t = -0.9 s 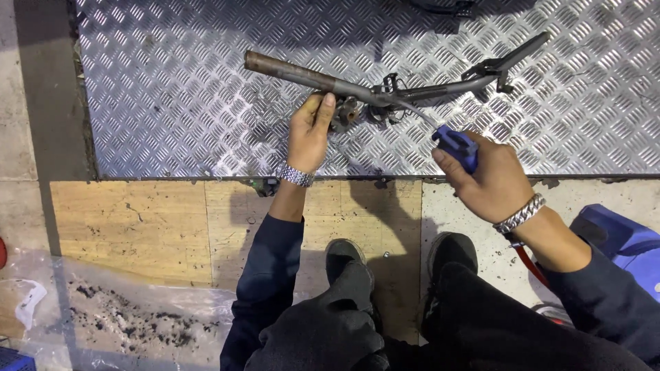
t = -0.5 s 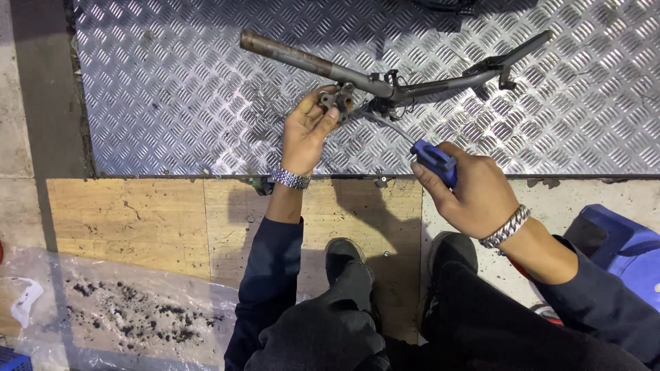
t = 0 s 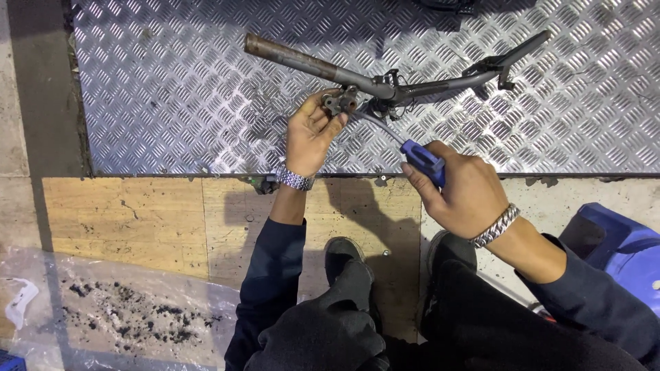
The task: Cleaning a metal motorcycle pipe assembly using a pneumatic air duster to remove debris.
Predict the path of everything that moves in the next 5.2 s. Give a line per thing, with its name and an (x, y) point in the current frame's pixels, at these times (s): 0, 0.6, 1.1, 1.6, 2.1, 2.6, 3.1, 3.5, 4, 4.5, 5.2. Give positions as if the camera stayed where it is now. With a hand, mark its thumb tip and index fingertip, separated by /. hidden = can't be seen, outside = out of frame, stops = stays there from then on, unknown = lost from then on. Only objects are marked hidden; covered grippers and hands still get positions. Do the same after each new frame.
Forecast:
gray metal motorcycle handlebar pipe assembly: (393, 94) (394, 92) (399, 90) (400, 89) (398, 92) (398, 92) (402, 92) (406, 98) (416, 109) (416, 102) (409, 106)
blue air duster gun with red hose: (423, 161) (421, 163) (445, 147) (417, 170) (406, 176) (459, 137) (452, 127) (455, 129) (461, 141) (438, 131) (461, 152)
left hand: (345, 118)/(335, 89) (346, 119)/(334, 89) (344, 110)/(337, 110) (342, 122)/(335, 107) (332, 126)/(330, 106) (342, 115)/(337, 107) (345, 118)/(340, 112) (353, 140)/(349, 133) (375, 194)/(365, 192) (369, 177)/(363, 167) (359, 197)/(356, 187)
right hand: (408, 174)/(423, 164) (412, 180)/(425, 164) (428, 159)/(440, 152) (404, 181)/(414, 172) (400, 192)/(408, 172) (444, 150)/(459, 141) (434, 138)/(449, 132) (440, 134)/(446, 155) (444, 147)/(450, 168) (423, 138)/(436, 132) (448, 158)/(458, 157)

